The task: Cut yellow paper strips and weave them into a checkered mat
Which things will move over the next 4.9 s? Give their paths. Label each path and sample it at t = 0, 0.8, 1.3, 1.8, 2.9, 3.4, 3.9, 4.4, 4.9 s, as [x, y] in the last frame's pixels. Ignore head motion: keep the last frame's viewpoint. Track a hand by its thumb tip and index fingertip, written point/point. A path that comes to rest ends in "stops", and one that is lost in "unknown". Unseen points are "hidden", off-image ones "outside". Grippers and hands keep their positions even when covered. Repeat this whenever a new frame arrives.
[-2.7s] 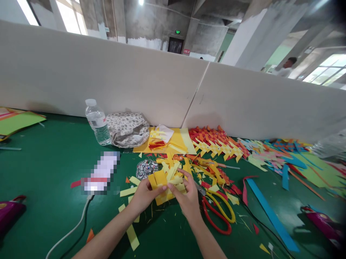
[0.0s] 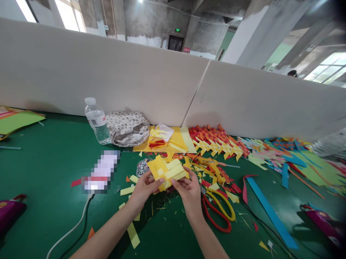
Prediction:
yellow checkered woven paper mat: [166, 173] [171, 174] [169, 175] [169, 175] [168, 183] [169, 182] [166, 184] stops
left hand: [165, 180]/[161, 171] [170, 191]/[170, 181] [171, 193]/[168, 182] [169, 188]/[168, 180] [165, 179]/[163, 177] [163, 176]/[163, 174] [165, 181]/[166, 177] [165, 177]/[164, 175] [161, 175]/[162, 175]
right hand: [174, 179]/[185, 167] [175, 178]/[185, 166] [172, 180]/[182, 169] [171, 181]/[181, 170] [174, 179]/[182, 169] [175, 178]/[183, 169] [173, 180]/[179, 170] stops

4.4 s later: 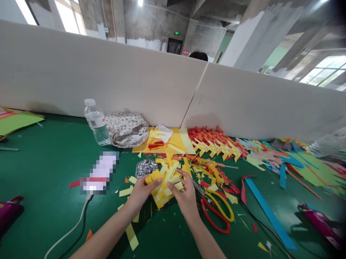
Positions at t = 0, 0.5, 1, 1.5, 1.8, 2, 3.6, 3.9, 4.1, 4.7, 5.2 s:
yellow checkered woven paper mat: [164, 186] [163, 185] [165, 184] [169, 182] [168, 189] [169, 192] [169, 195] [167, 196] [167, 195] [165, 193] [164, 190]
left hand: [163, 178]/[163, 176] [160, 176]/[161, 176] [164, 181]/[165, 176] [164, 182]/[162, 174] [162, 179]/[161, 176] [163, 180]/[162, 178] [168, 193]/[163, 190] [169, 193]/[160, 197] [167, 191]/[167, 191] [167, 191]/[168, 188] [164, 183]/[164, 184]
right hand: [170, 181]/[177, 170] [169, 182]/[177, 171] [171, 181]/[179, 171] [173, 179]/[181, 172] [169, 184]/[170, 177] [175, 178]/[174, 175] [172, 183]/[177, 172] [170, 184]/[175, 170] [172, 183]/[177, 169] [169, 184]/[172, 172] [169, 185]/[173, 173]

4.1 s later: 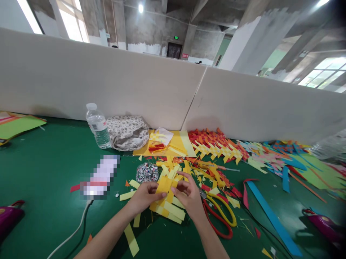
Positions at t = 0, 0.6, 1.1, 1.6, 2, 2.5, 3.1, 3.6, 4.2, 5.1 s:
yellow checkered woven paper mat: [168, 199] [166, 197] [165, 194] [163, 191] [163, 188] [163, 188] [162, 183] stops
left hand: [168, 195]/[167, 195] [168, 195]/[169, 192] [165, 187]/[165, 188] [166, 192]/[166, 186] [164, 187]/[164, 184] [164, 186]/[163, 183] [160, 180]/[157, 178] [161, 180]/[158, 179] [166, 191]/[161, 177] [166, 190]/[160, 176]
right hand: [172, 187]/[177, 172] [170, 188]/[173, 176] [170, 189]/[174, 176] [168, 189]/[174, 175] [168, 190]/[177, 172] [172, 185]/[181, 170] [180, 179]/[189, 169] [171, 186]/[179, 172] stops

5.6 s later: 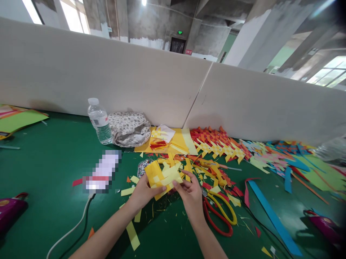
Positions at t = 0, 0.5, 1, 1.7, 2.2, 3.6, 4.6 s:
yellow checkered woven paper mat: [163, 178] [163, 178] [165, 184] [166, 188] [166, 188] [166, 183] [167, 190]
left hand: [167, 186]/[162, 172] [168, 187]/[162, 173] [166, 180]/[166, 177] [168, 184]/[169, 180] [168, 183]/[168, 179] [164, 179]/[163, 178] [167, 187]/[164, 185]

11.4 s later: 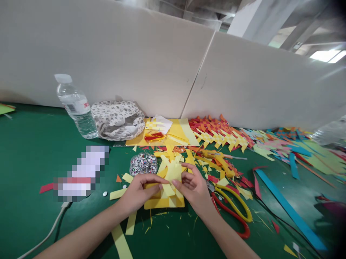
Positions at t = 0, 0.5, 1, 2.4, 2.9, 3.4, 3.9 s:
yellow checkered woven paper mat: [168, 189] [168, 189] [168, 187] [161, 185] [160, 187] [180, 164] [166, 170]
left hand: [162, 186]/[168, 184] [162, 185]/[169, 183] [162, 182]/[165, 179] [165, 176]/[166, 169] [164, 174]/[165, 171] [157, 168]/[158, 163] [170, 186]/[171, 176]
right hand: [174, 180]/[181, 166] [174, 181]/[180, 167] [174, 180]/[181, 166] [177, 184]/[181, 167] [176, 188]/[163, 184] [188, 168]/[188, 159] [169, 182]/[169, 171]

